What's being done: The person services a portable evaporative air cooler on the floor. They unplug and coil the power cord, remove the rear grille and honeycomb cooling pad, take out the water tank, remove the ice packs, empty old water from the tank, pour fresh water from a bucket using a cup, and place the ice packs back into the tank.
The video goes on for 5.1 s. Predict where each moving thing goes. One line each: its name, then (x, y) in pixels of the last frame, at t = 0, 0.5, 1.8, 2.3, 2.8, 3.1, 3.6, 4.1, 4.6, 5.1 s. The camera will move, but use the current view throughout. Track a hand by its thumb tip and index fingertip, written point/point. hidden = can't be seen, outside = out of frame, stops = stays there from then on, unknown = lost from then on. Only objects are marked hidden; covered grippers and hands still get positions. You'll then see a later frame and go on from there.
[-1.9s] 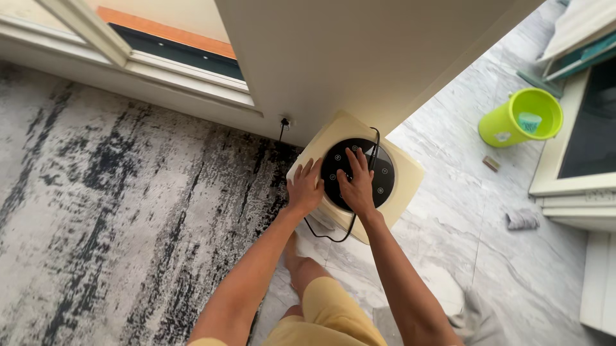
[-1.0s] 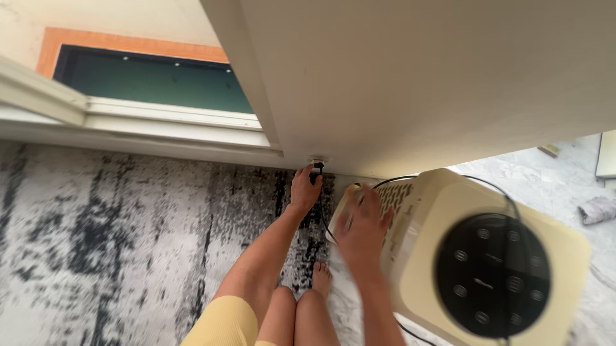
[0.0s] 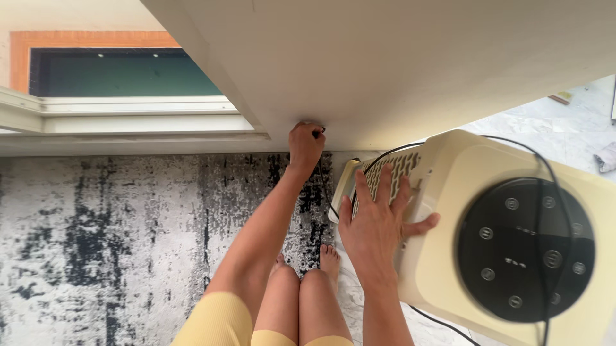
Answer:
cream portable air cooler: (481, 240) (481, 240) (446, 224) (456, 252) (493, 274) (531, 270) (572, 236) (595, 203) (606, 170) outside
black power cord with plug: (335, 210) (344, 242) (393, 220) (404, 249) (449, 267) (485, 254) (529, 218) (548, 167) (543, 128) (553, 174)
left hand: (321, 133)/(319, 134) (374, 244)/(360, 235) (376, 220)/(338, 205) (393, 271)/(356, 277) (469, 312)/(435, 333) (526, 295)/(505, 330) (592, 247)/(577, 267) outside/(612, 195) outside/(607, 129) outside
right hand: (349, 203)/(361, 179) (332, 284)/(331, 269) (473, 251)/(480, 216) (492, 254)/(485, 222) (534, 231)/(498, 197) (544, 202)/(496, 176) (528, 166)/(486, 137) (512, 152)/(465, 146) (507, 151)/(462, 165) (511, 177)/(504, 138)

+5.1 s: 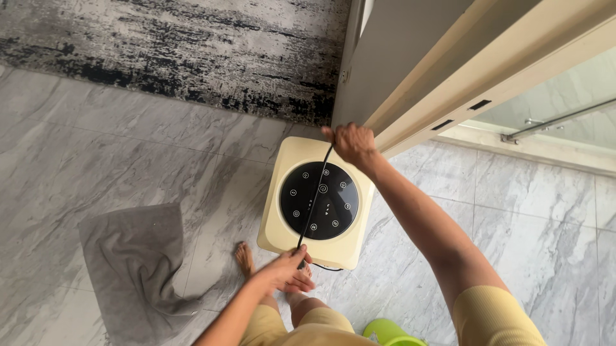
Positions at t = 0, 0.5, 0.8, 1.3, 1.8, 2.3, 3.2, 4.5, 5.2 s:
black power cord with plug: (313, 204) (261, 184) (242, 145) (289, 256) outside (290, 342) outside outside (290, 307)
left hand: (306, 247)/(312, 264) (227, 188)/(236, 180) (203, 180)/(218, 185) (199, 171)/(246, 145) outside (303, 301)/(309, 332) (292, 288)/(276, 333) (306, 320)/outside (323, 280)/(321, 282)
right hand: (326, 131)/(347, 147) (231, 136)/(226, 143) (279, 170)/(276, 192) (317, 320)/(319, 319) outside (337, 308)/(325, 303) (341, 305)/(317, 285) (336, 335)/(343, 326) (312, 331)/(307, 316)

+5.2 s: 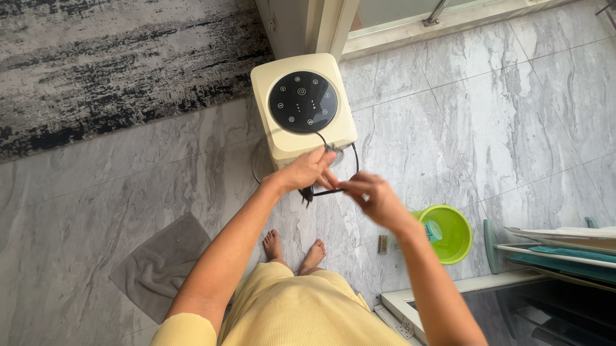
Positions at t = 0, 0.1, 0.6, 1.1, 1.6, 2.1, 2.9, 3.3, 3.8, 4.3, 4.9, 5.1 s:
black power cord with plug: (322, 187) (333, 183) (351, 172) (360, 170) (352, 164) (364, 155) (370, 147) (370, 143) (358, 144) (360, 129) (367, 121) (373, 112)
left hand: (335, 150)/(336, 159) (344, 159)/(345, 177) (340, 136)/(347, 149) (345, 144)/(351, 152) (315, 138)/(323, 142) (351, 159)/(354, 159) (357, 139)/(353, 130) (341, 139)/(359, 139) (335, 133)/(336, 129) (349, 132)/(346, 133) (367, 112)/(356, 106) (368, 102)/(357, 97)
right hand: (348, 196)/(338, 185) (355, 173)/(349, 162) (359, 153)/(353, 141) (370, 143)/(366, 138) (370, 150)/(368, 145) (378, 131)/(382, 123) (373, 141)/(377, 131) (400, 118)/(388, 120) (385, 118)/(378, 123) (380, 108)/(377, 104) (388, 102)/(377, 98) (389, 101)/(380, 102)

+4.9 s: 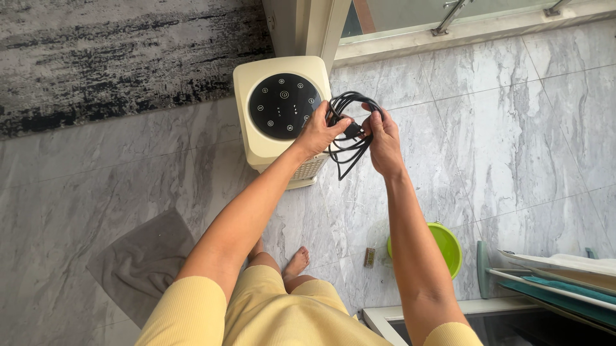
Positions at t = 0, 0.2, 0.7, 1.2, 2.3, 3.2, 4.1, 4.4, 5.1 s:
black power cord with plug: (350, 130) (358, 121) (363, 133) (376, 128) (345, 142) (356, 124) (339, 176) (339, 176) (352, 160)
left hand: (352, 121)/(342, 113) (355, 110)/(343, 103) (366, 116)/(355, 104) (364, 130)/(364, 114) (344, 141)/(343, 140) (347, 184)/(340, 177) (258, 157)/(236, 141) (248, 160)/(238, 150) (251, 156)/(238, 147)
right hand: (375, 112)/(364, 106) (377, 111)/(368, 110) (382, 128)/(376, 119) (396, 115)/(397, 98) (369, 151)/(366, 149) (357, 125)/(384, 101) (344, 137)/(343, 132) (329, 164)/(335, 146) (361, 146)/(361, 146)

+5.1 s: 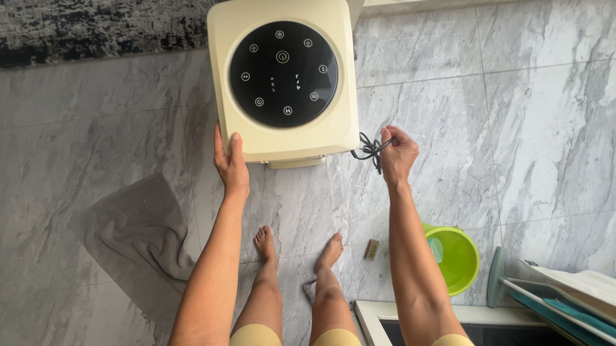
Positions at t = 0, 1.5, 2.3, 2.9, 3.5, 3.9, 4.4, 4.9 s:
cream portable air cooler: (283, 83) (294, 131) (300, 139) (300, 153) stops
black power cord with plug: (372, 150) hidden (343, 167) (324, 186) stops
left hand: (236, 135)/(222, 119) (262, 155)/(239, 136) (280, 150)/(277, 149) (289, 155)/(290, 151) (289, 152)/(290, 149) (282, 153)/(293, 141) stops
right hand: (385, 131)/(386, 131) (356, 133)/(351, 110) (355, 141)/(359, 130) (322, 154)/(320, 151) (320, 149)/(318, 145) (322, 148)/(309, 141) stops

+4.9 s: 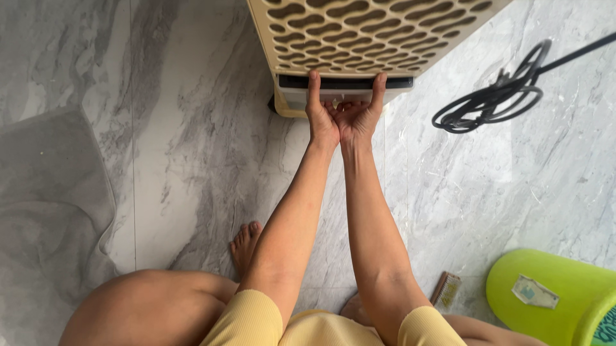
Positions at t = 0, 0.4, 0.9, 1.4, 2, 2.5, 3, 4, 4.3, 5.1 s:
translucent water tank with blue ice packs: (345, 92) (345, 91) (345, 91) (345, 91) (344, 98) (343, 105) (345, 108) (343, 134) (341, 143) (366, 190)
left hand: (312, 80)/(322, 76) (314, 76)/(328, 73) (317, 75)/(321, 89) (304, 79)/(274, 78) (300, 93)/(276, 83) (288, 114)/(281, 83) (294, 73)/(280, 83) (284, 128)/(273, 95) (283, 146)/(271, 106) (310, 202)/(302, 168)
right hand: (386, 76)/(351, 79) (385, 78)/(350, 79) (379, 82)/(366, 96) (395, 75)/(412, 75) (394, 91)/(410, 80) (395, 119)/(399, 88) (400, 73)/(399, 83) (397, 142)/(400, 95) (396, 155)/(397, 110) (415, 212)/(414, 178)

